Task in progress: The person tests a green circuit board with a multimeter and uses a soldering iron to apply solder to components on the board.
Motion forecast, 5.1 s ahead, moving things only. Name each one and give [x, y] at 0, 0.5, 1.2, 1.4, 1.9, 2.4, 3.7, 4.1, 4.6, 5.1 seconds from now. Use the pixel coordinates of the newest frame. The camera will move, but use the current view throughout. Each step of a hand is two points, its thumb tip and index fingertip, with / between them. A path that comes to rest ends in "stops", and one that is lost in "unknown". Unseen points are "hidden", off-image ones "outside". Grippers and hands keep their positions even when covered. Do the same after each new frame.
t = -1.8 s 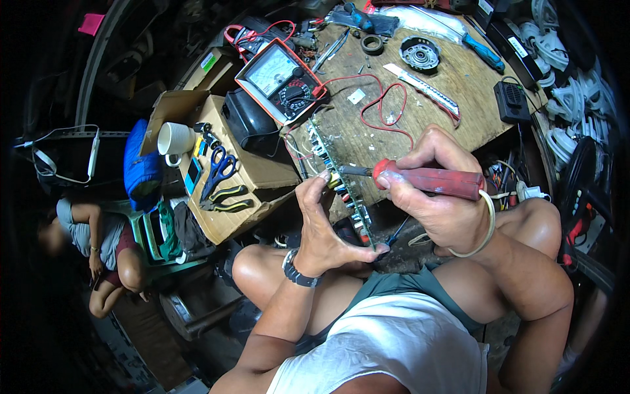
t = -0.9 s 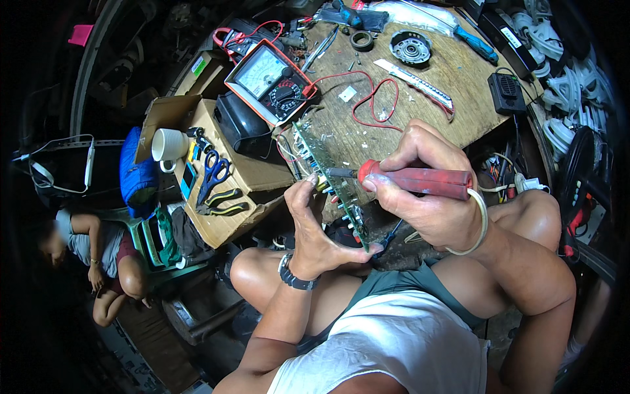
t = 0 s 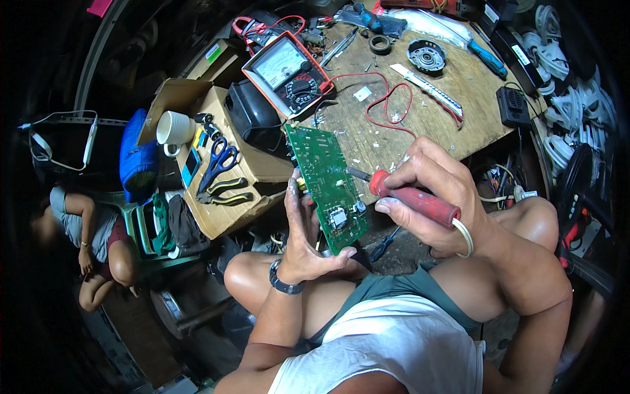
green circuit board: [327, 185] [312, 193] [314, 196] [315, 195] [313, 193] [317, 194] [325, 174] [340, 154] [347, 152] [349, 157]
red-handled soldering iron: [398, 191] [374, 206] [368, 210] [369, 210] [374, 197] [368, 196] [391, 189] [410, 164] [405, 192] [456, 155]
left hand: [356, 256]/[290, 175] [308, 219]/[282, 184] [304, 222]/[282, 190] [304, 223]/[283, 191] [302, 231]/[285, 191] [308, 227]/[294, 187] [274, 195]/[300, 173] [302, 186]/[317, 166] [323, 183]/[329, 170] [311, 178]/[311, 184]
right hand: [389, 206]/[397, 187] [372, 225]/[372, 200] [368, 231]/[365, 209] [368, 229]/[367, 206] [377, 199]/[384, 184] [374, 199]/[381, 182] [395, 209]/[395, 179] [430, 167]/[420, 155] [402, 206]/[407, 185] [455, 160]/[461, 144]

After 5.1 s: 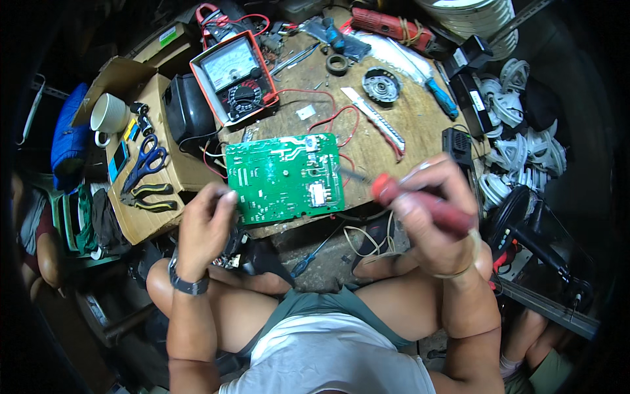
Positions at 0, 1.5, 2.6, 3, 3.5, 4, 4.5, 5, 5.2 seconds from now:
red-handled soldering iron: [402, 198] [345, 186] [326, 183] [328, 182] [327, 183] [324, 189] [327, 183] stops
red utility knife: [376, 120] [286, 255] [281, 259] [282, 254] [282, 253] [280, 253] [282, 250] stops
left hand: [242, 194]/[241, 200] [292, 271]/[289, 256] [294, 262]/[284, 250] [288, 255]/[290, 239] [287, 255]/[286, 234] [287, 252]/[282, 231] [291, 252]/[286, 233] stops
right hand: [400, 203]/[408, 187] [348, 183]/[352, 179] [328, 174]/[332, 171] [328, 175]/[333, 172] [327, 178]/[332, 174] [325, 180]/[331, 178] [329, 174]/[333, 172] stops

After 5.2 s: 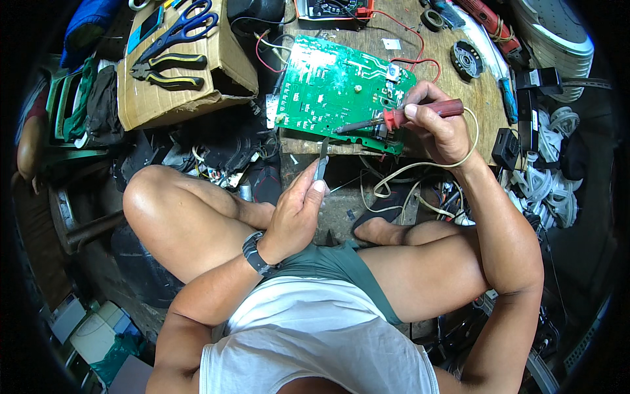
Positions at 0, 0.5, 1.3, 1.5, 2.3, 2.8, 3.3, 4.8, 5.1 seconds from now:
red-handled soldering iron: [400, 117] [399, 116] [399, 118] [399, 117] [399, 117] [402, 115] [399, 119] [424, 147] [412, 165]
red utility knife: [318, 178] [319, 178] [323, 182] [323, 182] [328, 184] [316, 179] [281, 146] [294, 133] [309, 138]
left hand: [319, 184]/[320, 163] [323, 181]/[326, 162] [327, 184]/[332, 165] [327, 178]/[331, 161] [329, 182]/[333, 160] [316, 178]/[321, 159] [278, 150]/[282, 136] [292, 136]/[290, 128] [305, 142]/[308, 128]
right hand: [409, 109]/[409, 109] [401, 112]/[405, 110] [404, 111]/[409, 111] [403, 112]/[408, 111] [409, 109]/[411, 109] [416, 106]/[415, 108] [410, 109]/[411, 111] [445, 142]/[436, 140] [431, 163]/[426, 158]

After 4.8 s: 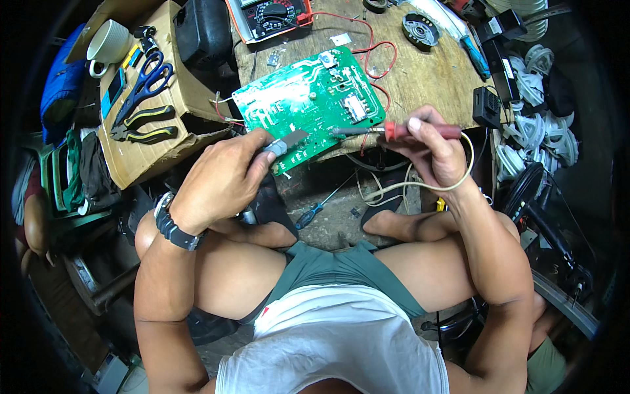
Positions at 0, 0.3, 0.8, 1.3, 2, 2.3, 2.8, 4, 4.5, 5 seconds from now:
red-handled soldering iron: [398, 131] [392, 151] [391, 151] [389, 157] [378, 181] stops
red utility knife: [269, 154] [284, 154] [288, 155] [294, 153] [294, 152] [293, 152] [294, 153] [298, 152] [300, 150] [303, 148]
left hand: [268, 157]/[264, 150] [281, 159]/[281, 146] [281, 162]/[286, 145] [283, 163]/[288, 145] [283, 162]/[286, 146] [283, 163]/[285, 148] stops
right hand: [417, 120]/[408, 121] [409, 145]/[404, 140] [408, 146]/[397, 142] [400, 160]/[392, 150] [382, 206]/[380, 180] [379, 214]/[375, 189] [379, 215]/[371, 194] [384, 210]/[372, 192] stops

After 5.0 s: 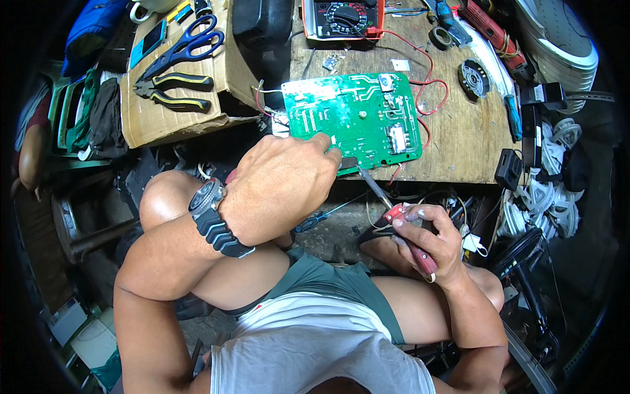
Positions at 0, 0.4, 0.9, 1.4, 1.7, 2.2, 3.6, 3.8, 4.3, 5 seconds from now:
red-handled soldering iron: [398, 218] [398, 219] [396, 219] [399, 220] [414, 205] [417, 193] [417, 185] stops
red utility knife: [341, 164] [334, 158] [333, 165] [322, 172] [335, 216] [342, 210] [346, 219] [346, 219] [347, 215] [339, 212]
left hand: [319, 177]/[322, 163] [316, 165]/[323, 148] [312, 172]/[326, 153] [322, 180]/[316, 170] [341, 211]/[334, 207] [348, 201]/[340, 200] [345, 192]/[345, 196] [346, 191]/[346, 196] [350, 191]/[347, 196] [340, 189]/[340, 194]
right hand: [398, 240]/[395, 223] [399, 242]/[396, 226] [396, 241]/[393, 224] [400, 242]/[399, 223] [414, 228]/[417, 205] [423, 206]/[422, 187] [423, 191]/[419, 178] stops

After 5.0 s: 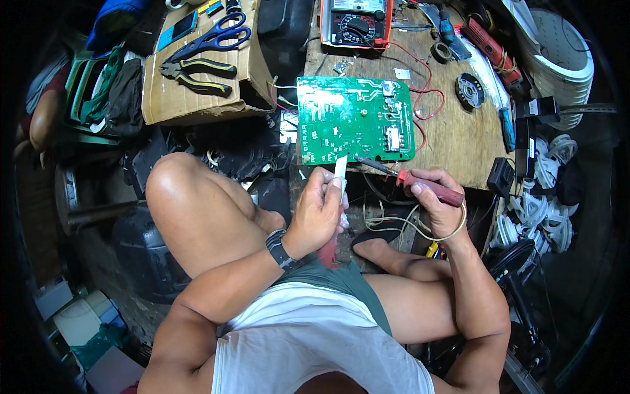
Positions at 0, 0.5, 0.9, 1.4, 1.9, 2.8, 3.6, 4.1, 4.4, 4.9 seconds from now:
green circuit board: [355, 119] [355, 119] [355, 119] [355, 119] [355, 119] [355, 119] [355, 119] [355, 119] [355, 119] [340, 121]
red-handled soldering iron: [409, 180] [408, 181] [408, 181] [406, 182] [406, 181] [406, 178] [404, 178] [408, 178] [408, 183] [435, 168]
red utility knife: [337, 202] [341, 202] [342, 203] [343, 205] [347, 210] [344, 208] [341, 207] [328, 204] [302, 188] [267, 124]
left hand: [339, 180]/[339, 186] [347, 182]/[342, 187] [348, 185]/[341, 187] [350, 185]/[342, 186] [347, 177]/[350, 188] [347, 175]/[353, 186] [349, 179]/[355, 188] [336, 184]/[338, 188] [322, 165]/[318, 166] [295, 92]/[296, 97]
right hand: [413, 187]/[412, 177] [413, 189]/[413, 177] [413, 189]/[411, 176] [410, 192]/[412, 178] [410, 192]/[411, 177] [412, 189]/[411, 175] [409, 189]/[407, 175] [417, 185]/[411, 173] [421, 186]/[412, 176] [450, 169]/[436, 164]

